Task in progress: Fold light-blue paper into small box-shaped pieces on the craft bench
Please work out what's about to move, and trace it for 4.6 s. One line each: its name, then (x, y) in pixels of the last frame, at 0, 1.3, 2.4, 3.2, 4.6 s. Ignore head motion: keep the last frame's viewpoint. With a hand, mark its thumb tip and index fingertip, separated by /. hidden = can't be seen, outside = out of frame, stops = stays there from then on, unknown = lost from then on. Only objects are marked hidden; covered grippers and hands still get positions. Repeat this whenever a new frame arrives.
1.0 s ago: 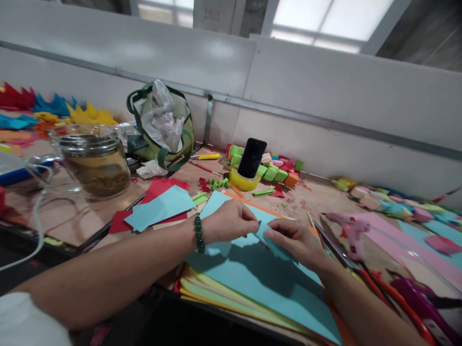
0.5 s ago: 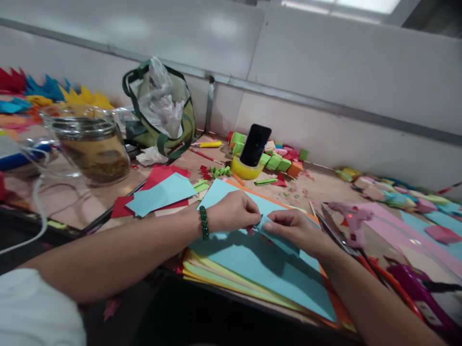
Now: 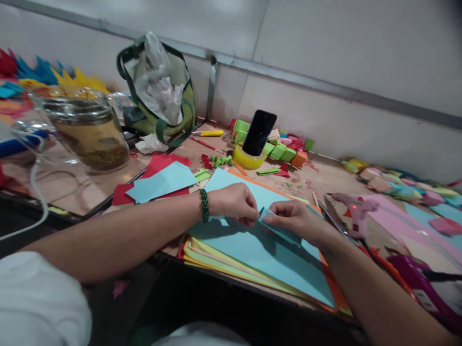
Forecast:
folded light-blue paper strip: (279, 227) (277, 236) (291, 187) (279, 205) (273, 213)
left hand: (257, 217)/(256, 224) (273, 229)/(259, 231) (277, 187)/(261, 196) (284, 215)/(272, 220) (284, 228)/(270, 235)
right hand: (263, 221)/(271, 227) (262, 232)/(268, 237) (294, 197)/(290, 191) (288, 206)/(289, 204) (287, 206)/(291, 212)

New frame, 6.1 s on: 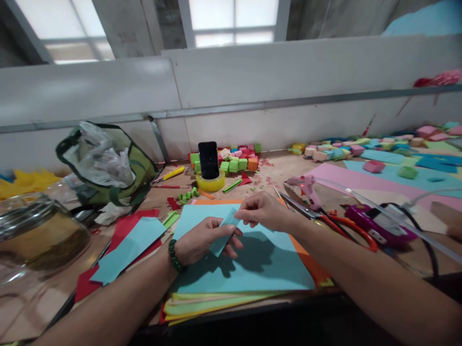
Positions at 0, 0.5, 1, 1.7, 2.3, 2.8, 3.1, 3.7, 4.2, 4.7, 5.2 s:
folded light-blue paper strip: (225, 231) (228, 235) (226, 238) (224, 235) (235, 209) (226, 227) (237, 203) (229, 211) (225, 214) (227, 208) (229, 210)
left hand: (239, 226)/(240, 237) (243, 228)/(242, 238) (238, 223)/(243, 229) (235, 217)/(239, 229) (233, 213)/(232, 223) (232, 214)/(228, 226) (226, 207)/(223, 217) (232, 215)/(226, 221) (230, 215)/(230, 225) (231, 218)/(229, 225) (223, 207)/(224, 219)
right hand: (233, 216)/(241, 222) (228, 219)/(234, 224) (228, 212)/(234, 221) (229, 210)/(234, 218) (243, 189)/(248, 198) (232, 205)/(238, 213) (249, 182)/(253, 192) (239, 192)/(241, 190) (238, 195)/(237, 190) (235, 203)/(236, 192) (235, 203)/(236, 194)

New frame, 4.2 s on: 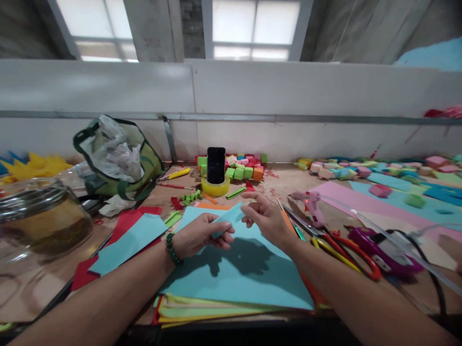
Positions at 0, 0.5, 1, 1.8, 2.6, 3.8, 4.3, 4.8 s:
folded light-blue paper strip: (229, 220) (231, 214) (232, 216) (234, 217) (231, 230) (239, 260) (233, 254) (233, 254)
left hand: (234, 222)/(232, 232) (234, 225)/(231, 231) (228, 214)/(226, 225) (229, 216)/(226, 225) (230, 222)/(226, 230) (230, 286)/(236, 260) (222, 277)/(226, 232) (231, 301)/(240, 247)
right hand: (244, 203)/(243, 197) (240, 211)/(241, 199) (239, 211)/(241, 202) (242, 208)/(245, 213) (236, 222)/(239, 228) (257, 260)/(244, 259) (265, 260)/(256, 249) (277, 281)/(271, 273)

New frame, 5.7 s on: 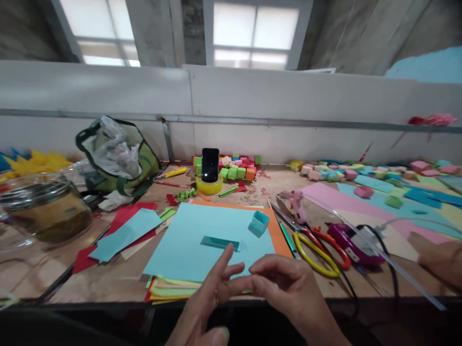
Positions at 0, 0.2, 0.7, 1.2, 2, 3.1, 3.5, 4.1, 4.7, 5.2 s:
left hand: (213, 319)/(228, 247) (206, 326)/(229, 249) (211, 328)/(229, 252) (191, 288)/(225, 248) (190, 289)/(219, 250) (239, 322)/(249, 286) (240, 308)/(260, 286) (236, 304)/(256, 283) (237, 304)/(261, 286) (241, 305)/(262, 285)
right hand: (253, 280)/(250, 276) (257, 280)/(250, 276) (252, 281)/(247, 276) (249, 278)/(244, 274) (240, 280)/(239, 276) (241, 276)/(233, 269) (245, 280)/(234, 268) (240, 275)/(230, 267) (240, 275)/(233, 271) (240, 273)/(233, 271)

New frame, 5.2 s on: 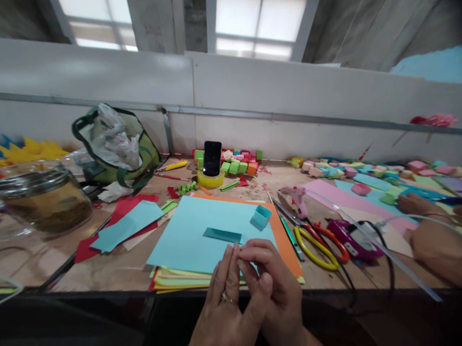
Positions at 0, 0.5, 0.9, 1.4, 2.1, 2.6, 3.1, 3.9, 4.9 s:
folded light-blue paper strip: (222, 235) (222, 235) (228, 238) (233, 247) (226, 249) (228, 248) (222, 248) (223, 249) (224, 236)
left hand: (245, 295)/(270, 276) (207, 248)/(221, 229) (210, 247)/(223, 236) (221, 255)/(229, 243) (222, 266)/(225, 250) (223, 285)/(224, 251) (225, 297)/(220, 256) (216, 284)/(218, 246) (208, 234)/(218, 236)
right hand: (247, 264)/(241, 263) (256, 241)/(248, 226) (251, 243)/(234, 239) (256, 249)/(237, 250) (246, 255)/(231, 252) (249, 259)/(232, 257) (247, 255)/(231, 251) (254, 253)/(239, 249) (229, 259)/(220, 249)

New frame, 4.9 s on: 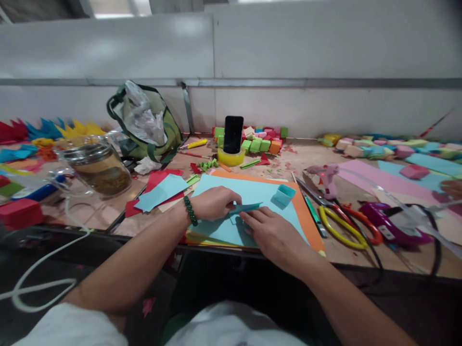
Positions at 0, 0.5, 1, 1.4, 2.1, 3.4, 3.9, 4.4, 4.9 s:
folded light-blue paper strip: (245, 209) (246, 212) (247, 213) (248, 212) (250, 215) (267, 217) (262, 230) (259, 224) (249, 212)
left hand: (230, 206)/(239, 209) (254, 250)/(245, 228) (245, 244)/(243, 227) (244, 242)/(241, 232) (228, 248)/(227, 213) (261, 218)/(256, 222) (266, 218)/(258, 222) (257, 207)/(251, 218) (243, 218)/(237, 196)
right hand: (250, 228)/(242, 219) (253, 235)/(250, 231) (268, 218)/(258, 212) (263, 218)/(257, 216) (264, 236)/(265, 220) (279, 209)/(282, 185) (268, 211)/(272, 187) (266, 212)/(269, 186) (264, 212)/(256, 193)

